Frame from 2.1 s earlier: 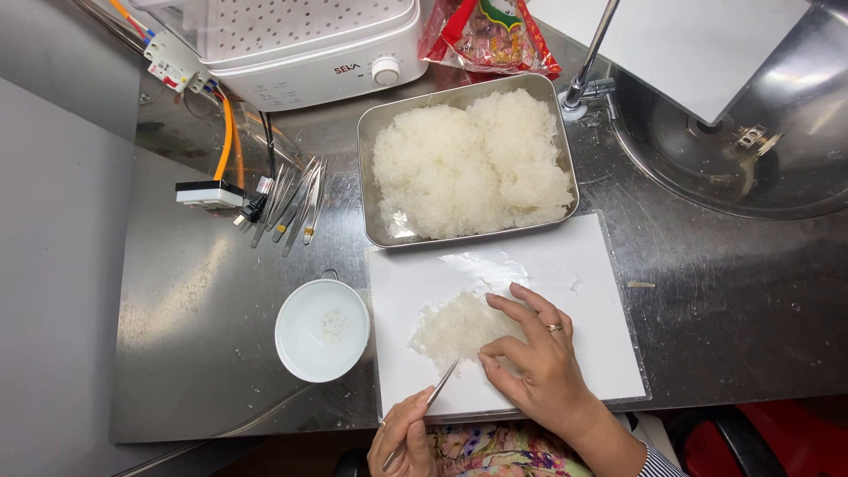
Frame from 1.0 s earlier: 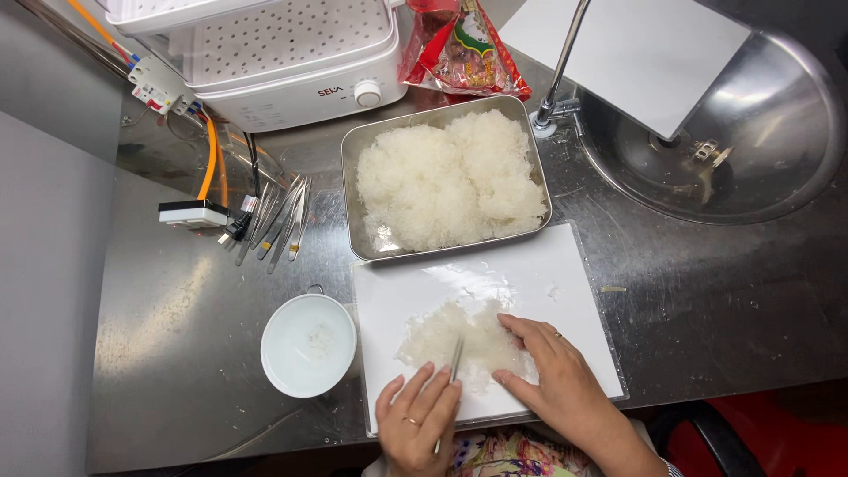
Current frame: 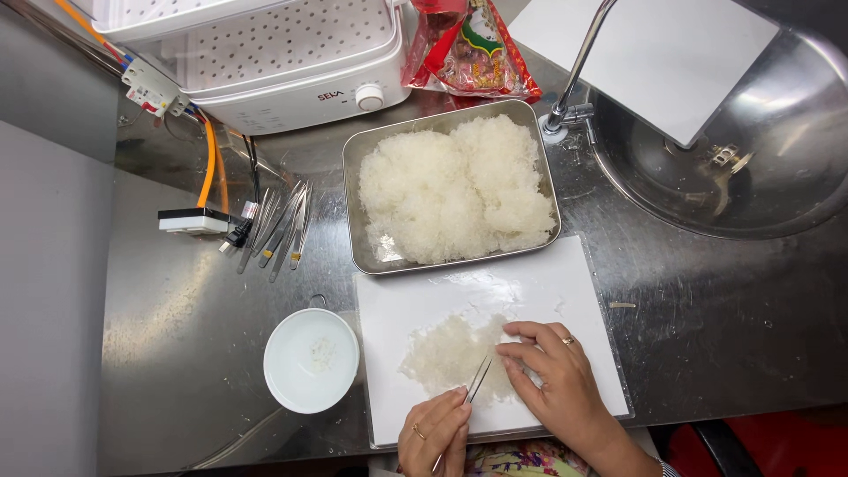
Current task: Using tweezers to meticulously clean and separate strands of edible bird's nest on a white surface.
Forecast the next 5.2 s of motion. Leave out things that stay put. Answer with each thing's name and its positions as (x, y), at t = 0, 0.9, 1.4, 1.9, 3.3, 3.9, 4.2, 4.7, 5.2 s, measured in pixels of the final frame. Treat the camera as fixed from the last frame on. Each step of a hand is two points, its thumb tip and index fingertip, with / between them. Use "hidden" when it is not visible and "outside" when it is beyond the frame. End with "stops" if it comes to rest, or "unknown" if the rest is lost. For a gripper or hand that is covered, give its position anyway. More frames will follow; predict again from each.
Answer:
metal tweezers: (470, 392) (463, 389) (461, 390) (468, 391) (451, 386) (447, 387) (432, 386) (299, 411) (406, 394)
small clump of bird's nest strands: (465, 358) (468, 354) (468, 354) (468, 354) (468, 354) (468, 354) (468, 354) (468, 354) (448, 353)
left hand: (463, 422)/(468, 407) (445, 416)/(455, 400) (440, 415)/(454, 400) (447, 428)/(457, 408) (422, 409)/(431, 393) (424, 403)/(432, 390) (404, 413)/(412, 393) (305, 444)/(300, 428) (397, 426)/(400, 409)
right hand: (506, 359)/(497, 350) (501, 369)/(498, 334) (499, 357)/(496, 357) (495, 362)/(495, 370) (505, 363)/(500, 370) (496, 365)/(496, 371) (494, 369)/(495, 375) (506, 377)/(509, 335) (448, 354)/(457, 324)

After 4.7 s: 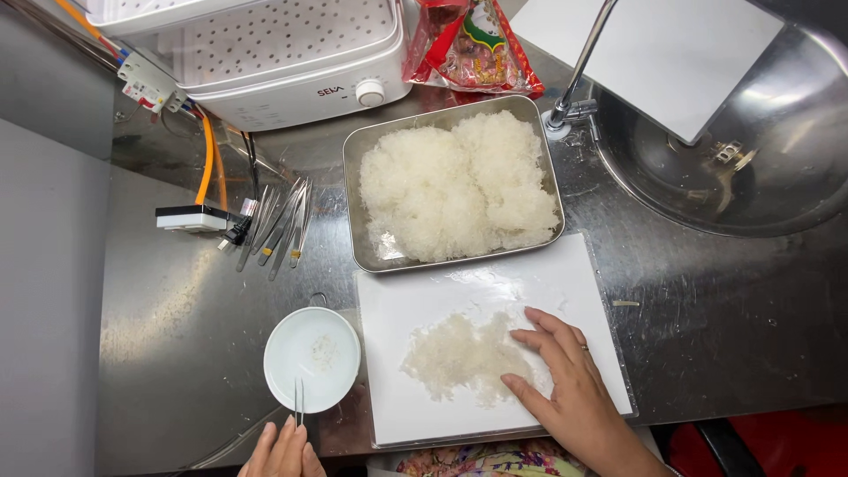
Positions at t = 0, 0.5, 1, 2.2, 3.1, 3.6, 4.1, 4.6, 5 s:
metal tweezers: (299, 412) (407, 396) (426, 392) (431, 393) (416, 390) (419, 386) stops
small clump of bird's nest strands: (466, 356) (450, 354) stops
left hand: (305, 445)/(300, 430) (399, 428)/(402, 411) (417, 421)/(421, 407) (422, 424)/(427, 407) (412, 423)/(415, 406) (416, 423)/(419, 403) (421, 419)/(422, 403) stops
right hand: (509, 378)/(512, 336) (450, 355)/(459, 325) (462, 361)/(459, 352) (461, 357)/(463, 343) (484, 346)/(481, 341) (457, 374)/(443, 356) (457, 367)/(448, 344) stops

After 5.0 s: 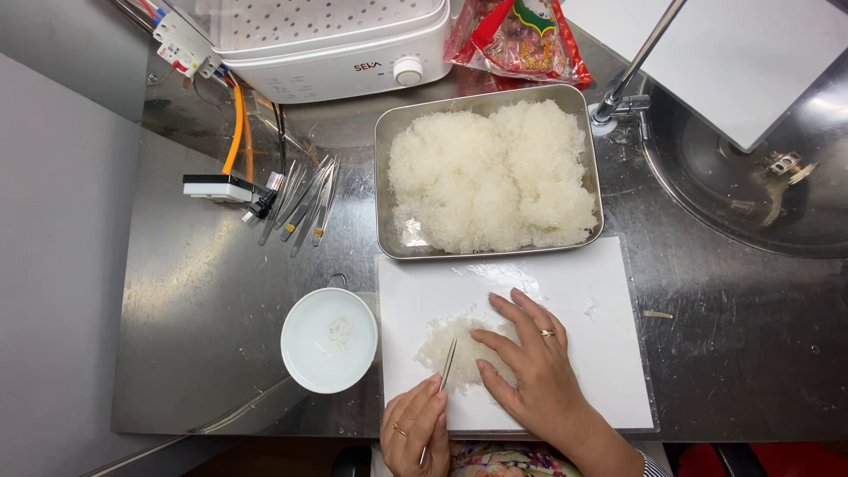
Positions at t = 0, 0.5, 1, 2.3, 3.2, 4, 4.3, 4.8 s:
metal tweezers: (444, 375) (446, 373) (449, 391) (422, 399) (329, 408) (406, 417) (415, 402) (418, 403)
small clump of bird's nest strands: (468, 351) (468, 351) (468, 351) (468, 351) (449, 356) (498, 371) (516, 366) (488, 359)
left hand: (441, 412)/(444, 394) (444, 409)/(448, 391) (435, 421)/(445, 407) (392, 422)/(407, 408) (322, 447)/(323, 428) (371, 448)/(385, 425) (382, 420)/(396, 403) (402, 426)/(408, 412)
right hand: (479, 361)/(474, 335) (479, 360)/(472, 334) (476, 369)/(470, 339) (518, 351)/(503, 343) (424, 412)/(442, 317) (500, 377)/(488, 357) (535, 374)/(532, 340) (482, 382)/(488, 343)

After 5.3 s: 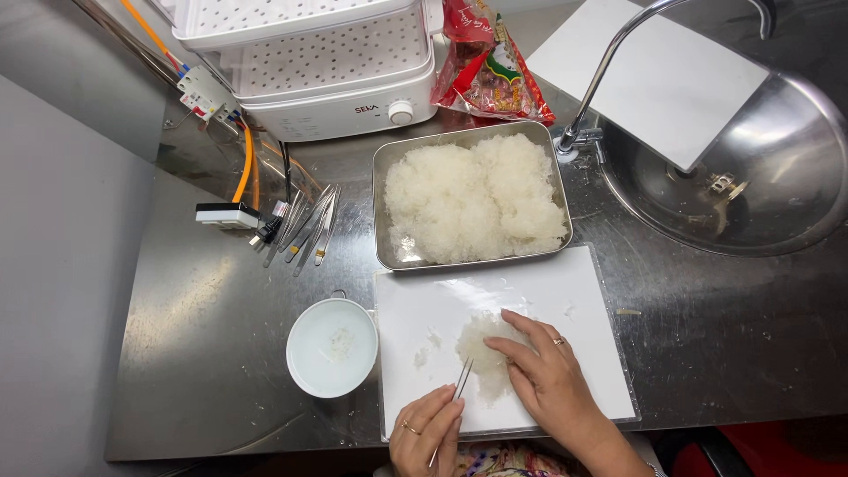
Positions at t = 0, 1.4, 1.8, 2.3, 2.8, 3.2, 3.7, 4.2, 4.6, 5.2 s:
metal tweezers: (458, 391) (450, 380) (451, 380) (445, 373) (447, 371) (445, 372) (445, 371) (437, 384) (446, 368) (442, 372)
left hand: (456, 415)/(462, 402) (446, 407)/(448, 390) (444, 405)/(448, 389) (438, 394)/(442, 379) (441, 389)/(445, 376) (436, 391)/(440, 376) (433, 389)/(438, 373) (422, 393)/(433, 381) (434, 386)/(438, 370) (430, 387)/(437, 372)
right hand: (514, 361)/(489, 340) (480, 342)/(471, 334) (472, 342)/(474, 341) (474, 341)/(474, 341) stops

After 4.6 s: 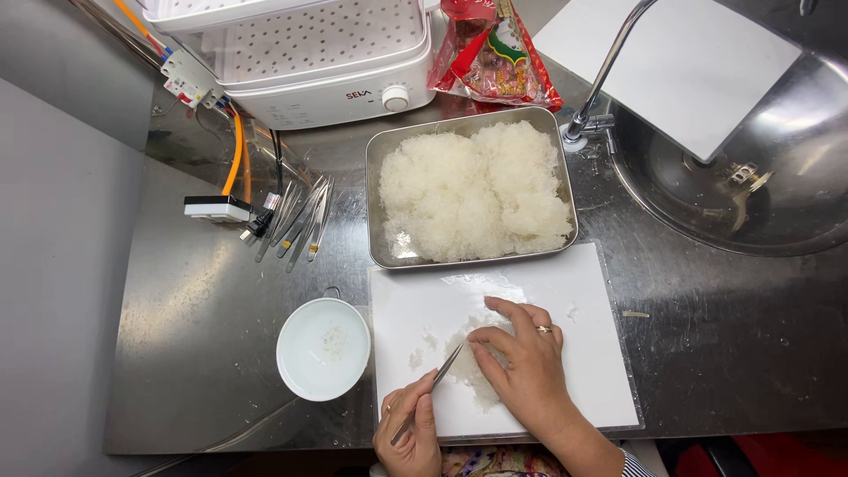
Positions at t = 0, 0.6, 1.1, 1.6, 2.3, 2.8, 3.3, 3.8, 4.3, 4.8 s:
metal tweezers: (439, 376) (435, 380) (442, 384) (443, 385) (443, 384) (444, 383) (416, 389) (367, 415) (449, 387) (447, 388)
left hand: (425, 395)/(430, 378) (421, 396)/(429, 380) (423, 404)/(435, 388) (426, 403)/(437, 388) (427, 404)/(436, 389) (429, 401)/(438, 389) (403, 418)/(406, 399) (370, 449)/(367, 433) (437, 417)/(443, 401) (430, 414)/(439, 402)
right hand: (474, 346)/(471, 346) (474, 347)/(473, 345) (466, 361)/(468, 353) (473, 355)/(475, 358) stops

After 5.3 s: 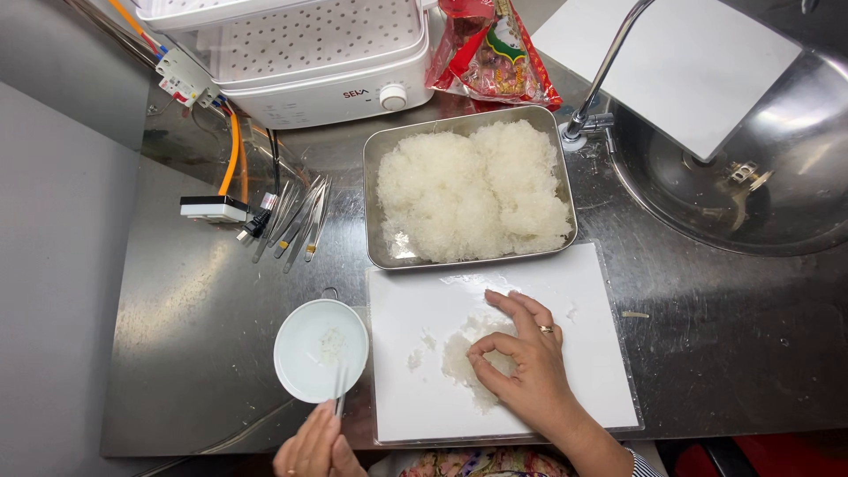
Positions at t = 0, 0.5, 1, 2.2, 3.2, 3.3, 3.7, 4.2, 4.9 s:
metal tweezers: (338, 397) (445, 394) (450, 389) (393, 399) (459, 397) (458, 397) (456, 395) (455, 395) (309, 400)
left hand: (337, 435)/(337, 418) (432, 430)/(438, 411) (437, 420)/(443, 403) (383, 442)/(387, 411) (442, 436)/(447, 415) (443, 433)/(450, 413) (440, 431)/(448, 411) (436, 427)/(445, 410) (310, 431)/(309, 416)
right hand: (472, 358)/(472, 363) (470, 360)/(471, 361) (472, 359)/(472, 361) (473, 359)/(473, 362) (479, 367)/(477, 371) (479, 366)/(478, 371) (478, 366)/(478, 369) (478, 366)/(478, 370) (492, 361)/(490, 354)

